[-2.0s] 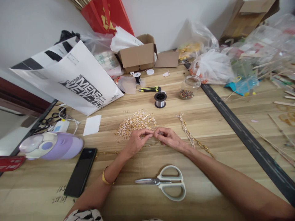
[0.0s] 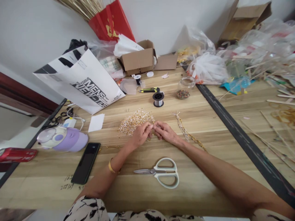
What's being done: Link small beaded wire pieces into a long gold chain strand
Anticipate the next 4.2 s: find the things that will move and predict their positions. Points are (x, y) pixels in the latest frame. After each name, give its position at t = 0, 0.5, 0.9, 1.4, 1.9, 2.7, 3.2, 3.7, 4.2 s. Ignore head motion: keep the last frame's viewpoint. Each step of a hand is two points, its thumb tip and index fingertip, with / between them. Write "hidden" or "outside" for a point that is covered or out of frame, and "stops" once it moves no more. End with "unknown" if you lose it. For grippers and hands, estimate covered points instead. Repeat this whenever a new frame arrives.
left hand: (153, 127)/(153, 131) (155, 132)/(154, 134) (153, 134)/(152, 137) (153, 135)/(151, 138) (153, 136)/(151, 139) (151, 133)/(150, 137) stops
right hand: (153, 127)/(155, 130) (153, 127)/(154, 130) (153, 127)/(153, 127) (154, 128)/(154, 127) (152, 132)/(153, 131) (154, 130)/(153, 128) (151, 131)/(150, 130) (153, 129)/(151, 129) (153, 132)/(148, 130)

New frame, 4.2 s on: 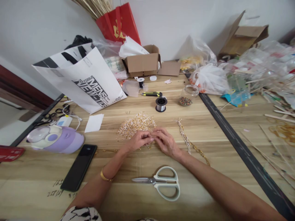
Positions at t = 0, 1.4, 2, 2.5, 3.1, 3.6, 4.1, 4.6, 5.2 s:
right hand: (156, 138)/(151, 136) (153, 141)/(151, 142) (154, 140)/(152, 141) (154, 140)/(152, 141) (153, 141)/(151, 142) (154, 140)/(152, 141) (157, 134)/(155, 134) (153, 137)/(152, 137) (153, 137)/(153, 138)

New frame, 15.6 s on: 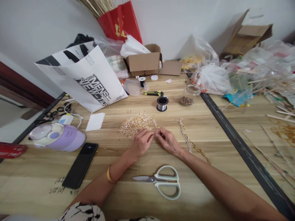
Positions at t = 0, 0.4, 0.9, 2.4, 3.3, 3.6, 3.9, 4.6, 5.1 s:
left hand: (153, 135)/(155, 137) (153, 135)/(156, 137) (152, 136)/(155, 137) (154, 136)/(155, 138) (152, 131)/(151, 134) (150, 129)/(149, 132) stops
right hand: (157, 135)/(156, 137) (156, 135)/(155, 137) (157, 135)/(156, 137) (156, 135)/(155, 137) (156, 136)/(156, 138) (156, 136)/(154, 137) (156, 137)/(153, 139) (155, 139)/(153, 144) (155, 138)/(154, 143)

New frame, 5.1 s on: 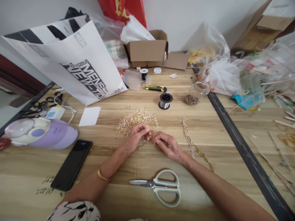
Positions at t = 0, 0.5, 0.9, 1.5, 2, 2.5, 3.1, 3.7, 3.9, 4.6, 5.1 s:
white-handled scissors: (156, 185) (156, 185) (156, 185) (156, 185) (156, 185) (156, 185) (156, 185) (156, 185) (156, 185) (173, 183) (172, 168)
short gold beaded wire chain: (151, 134) (152, 136) (155, 136) (157, 138) (155, 141) (156, 143) (147, 143) (148, 142) (148, 141) (147, 141) (149, 142)
left hand: (151, 129)/(149, 133) (153, 131)/(152, 134) (156, 136)/(157, 136) (157, 140)/(157, 140) (157, 144)/(155, 147) (157, 145)/(155, 147) (151, 144)/(150, 146) (151, 142)/(149, 144) (150, 141)/(149, 143) (149, 140)/(148, 143) (152, 141)/(150, 144)
right hand: (157, 141)/(155, 146) (156, 141)/(156, 142) (155, 140)/(154, 141) (158, 137)/(158, 139) (159, 134)/(160, 136) (158, 133)/(160, 135) (167, 131)/(167, 126) (173, 142)/(172, 143) (163, 191)/(157, 182) (177, 198)/(166, 182) (170, 190)/(167, 168)

